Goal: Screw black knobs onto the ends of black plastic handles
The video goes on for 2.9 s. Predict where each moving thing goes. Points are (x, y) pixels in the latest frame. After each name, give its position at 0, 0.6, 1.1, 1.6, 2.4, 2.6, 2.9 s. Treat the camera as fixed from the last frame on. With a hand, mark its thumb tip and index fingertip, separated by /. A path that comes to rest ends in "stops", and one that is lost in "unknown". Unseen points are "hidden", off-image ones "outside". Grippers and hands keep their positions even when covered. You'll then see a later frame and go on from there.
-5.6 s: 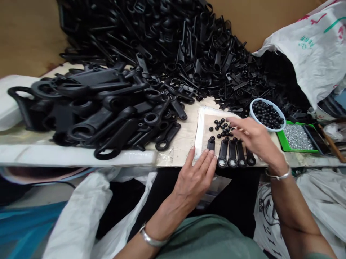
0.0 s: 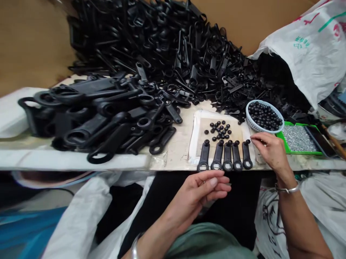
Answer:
bunch of small silver screws: hidden (206, 180) (203, 175) (204, 178) (199, 178) stops
left hand: (223, 180)/(225, 174) (210, 163)/(220, 164) (189, 154)/(211, 153) (196, 158)/(214, 157) (196, 161)/(210, 158) (197, 162)/(211, 159) (197, 164)/(210, 160)
right hand: (254, 138)/(249, 140) (255, 144)/(247, 141) (215, 172)/(207, 174) (231, 163)/(225, 165) (241, 140)/(237, 141) (241, 140)/(235, 139) (230, 144)/(225, 139)

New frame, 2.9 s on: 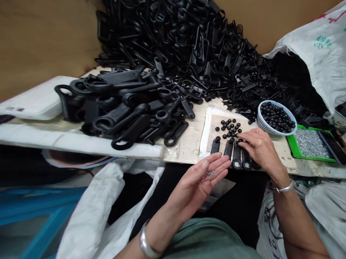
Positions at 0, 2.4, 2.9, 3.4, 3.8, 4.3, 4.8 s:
bunch of small silver screws: (210, 174) hidden hidden hidden hidden (193, 185) (192, 184)

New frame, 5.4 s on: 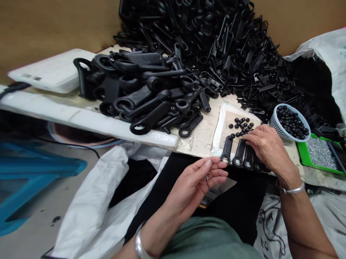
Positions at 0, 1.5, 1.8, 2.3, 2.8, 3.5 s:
bunch of small silver screws: (208, 178) hidden hidden (204, 174) (204, 174) (239, 147)
left hand: (218, 161)/(221, 161) (215, 164)/(222, 157) (221, 165)/(228, 166) (208, 155)/(220, 156) (208, 156)/(219, 156) (238, 126)/(252, 127)
right hand: (245, 140)/(242, 142) (219, 162)/(212, 162) (219, 167)/(211, 166) (242, 138)/(237, 139) (236, 133)/(233, 135) (299, 175)/(295, 173)

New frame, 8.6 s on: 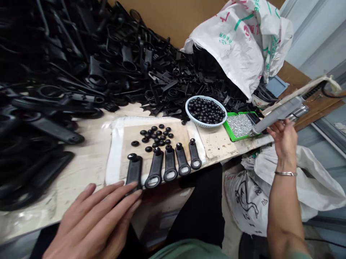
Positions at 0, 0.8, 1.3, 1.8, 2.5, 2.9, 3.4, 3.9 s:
grey electric screwdriver: (280, 115) (287, 118) (287, 118) hidden hidden hidden hidden hidden
right hand: (295, 120)/(282, 120) (304, 128)/(296, 126) (236, 131)/(237, 131) (231, 131)/(231, 130) (159, 209)/(113, 218) (164, 190)/(141, 188) (174, 143)/(167, 144) (170, 146)/(163, 147)

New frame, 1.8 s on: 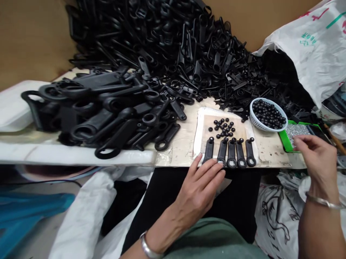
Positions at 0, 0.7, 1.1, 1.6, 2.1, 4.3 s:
left hand: (216, 179)/(227, 174) (222, 177)/(225, 181) (227, 176)/(237, 174) (235, 168)/(239, 164) (235, 167)/(239, 163) (248, 171)/(256, 161)
right hand: (293, 140)/(293, 139) (231, 186)/(221, 179) (235, 173)/(231, 166) (243, 137)/(237, 137) (238, 139)/(232, 138) outside

